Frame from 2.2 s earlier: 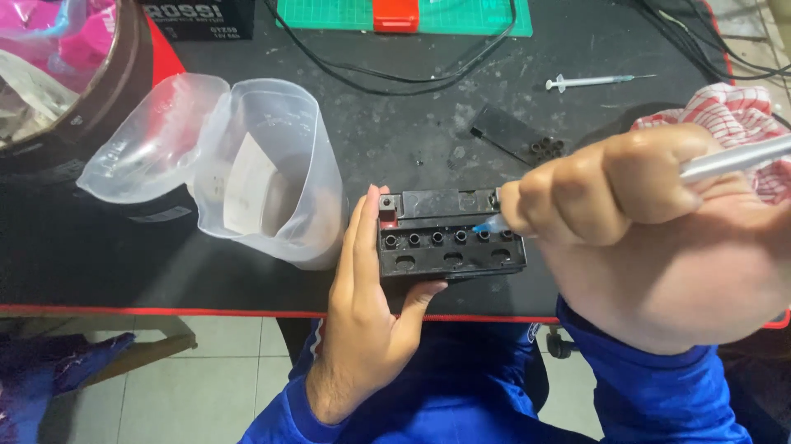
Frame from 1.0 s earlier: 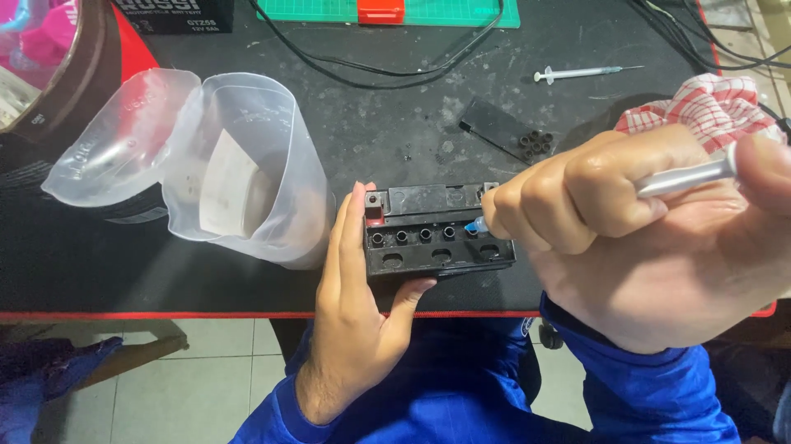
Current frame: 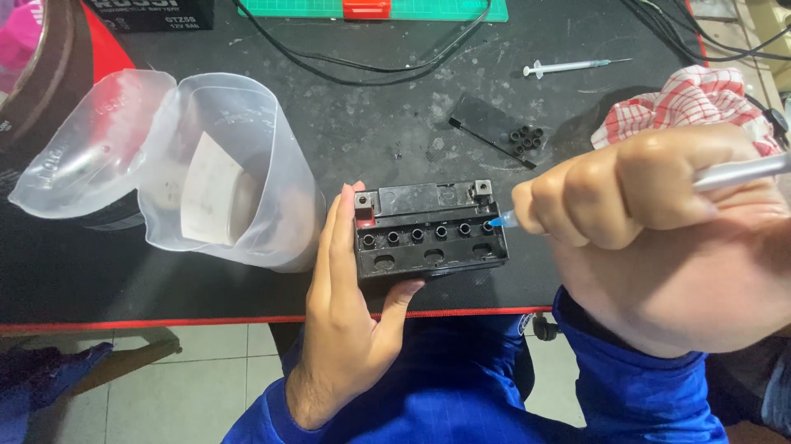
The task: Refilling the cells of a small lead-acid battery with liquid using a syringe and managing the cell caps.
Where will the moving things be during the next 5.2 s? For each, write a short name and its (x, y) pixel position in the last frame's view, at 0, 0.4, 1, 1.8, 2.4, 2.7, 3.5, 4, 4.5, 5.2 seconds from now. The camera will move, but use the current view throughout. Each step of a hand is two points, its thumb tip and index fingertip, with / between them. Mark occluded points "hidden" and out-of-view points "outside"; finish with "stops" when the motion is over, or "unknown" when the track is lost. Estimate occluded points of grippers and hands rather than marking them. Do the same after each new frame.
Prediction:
large syringe with blue tip: (649, 189) (606, 202) (652, 201) (503, 225) (553, 222) (664, 215) (625, 220) (616, 223) (483, 242) (417, 240)
left hand: (415, 269)/(346, 196) (412, 270)/(345, 198) (426, 270)/(339, 200) (423, 268)/(337, 205) stops

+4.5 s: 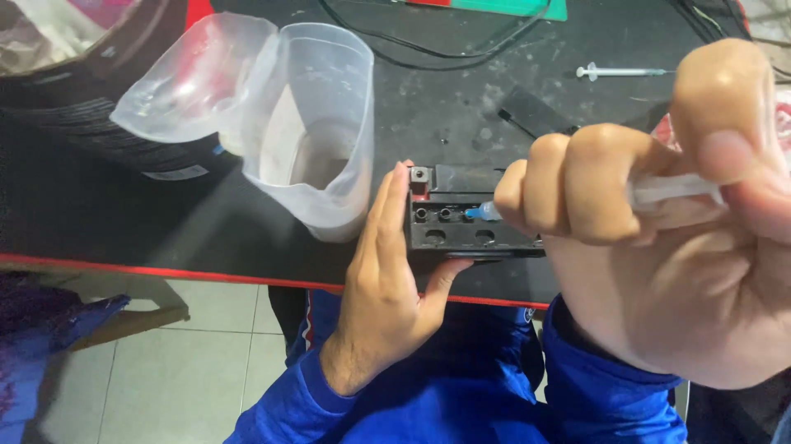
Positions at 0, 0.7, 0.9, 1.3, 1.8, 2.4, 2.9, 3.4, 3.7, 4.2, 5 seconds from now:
large syringe with blue tip: (612, 195) (532, 193) (527, 197) (516, 196) (628, 73) hidden hidden hidden hidden hidden hidden
left hand: (469, 252)/(398, 179) (466, 258)/(401, 177) (468, 256)/(401, 177) (467, 258)/(401, 182) (236, 294)/(178, 256) (138, 146)/(66, 84) (280, 16)/outside outside outside/(249, 3) (297, 13)/(277, 57) outside/(254, 8)
right hand: (758, 174)/(701, 184) (619, 180)/(604, 167) (608, 188)/(603, 173) (592, 198)/(606, 188) outside/(785, 89) unknown

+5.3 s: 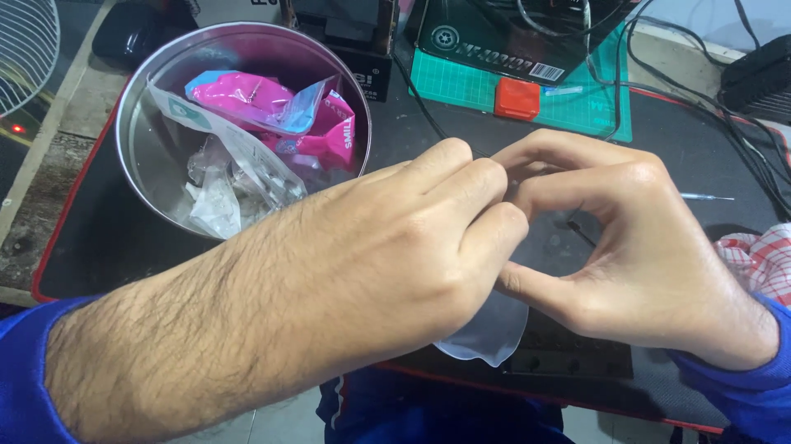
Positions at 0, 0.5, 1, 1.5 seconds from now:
left hand: (451, 198)/(459, 242) (471, 201)/(472, 240) (519, 239)/(486, 261) (524, 219)/(502, 246)
right hand: (481, 248)/(506, 258) (487, 260)/(508, 264) (511, 245)/(544, 266) (502, 259)/(528, 255)

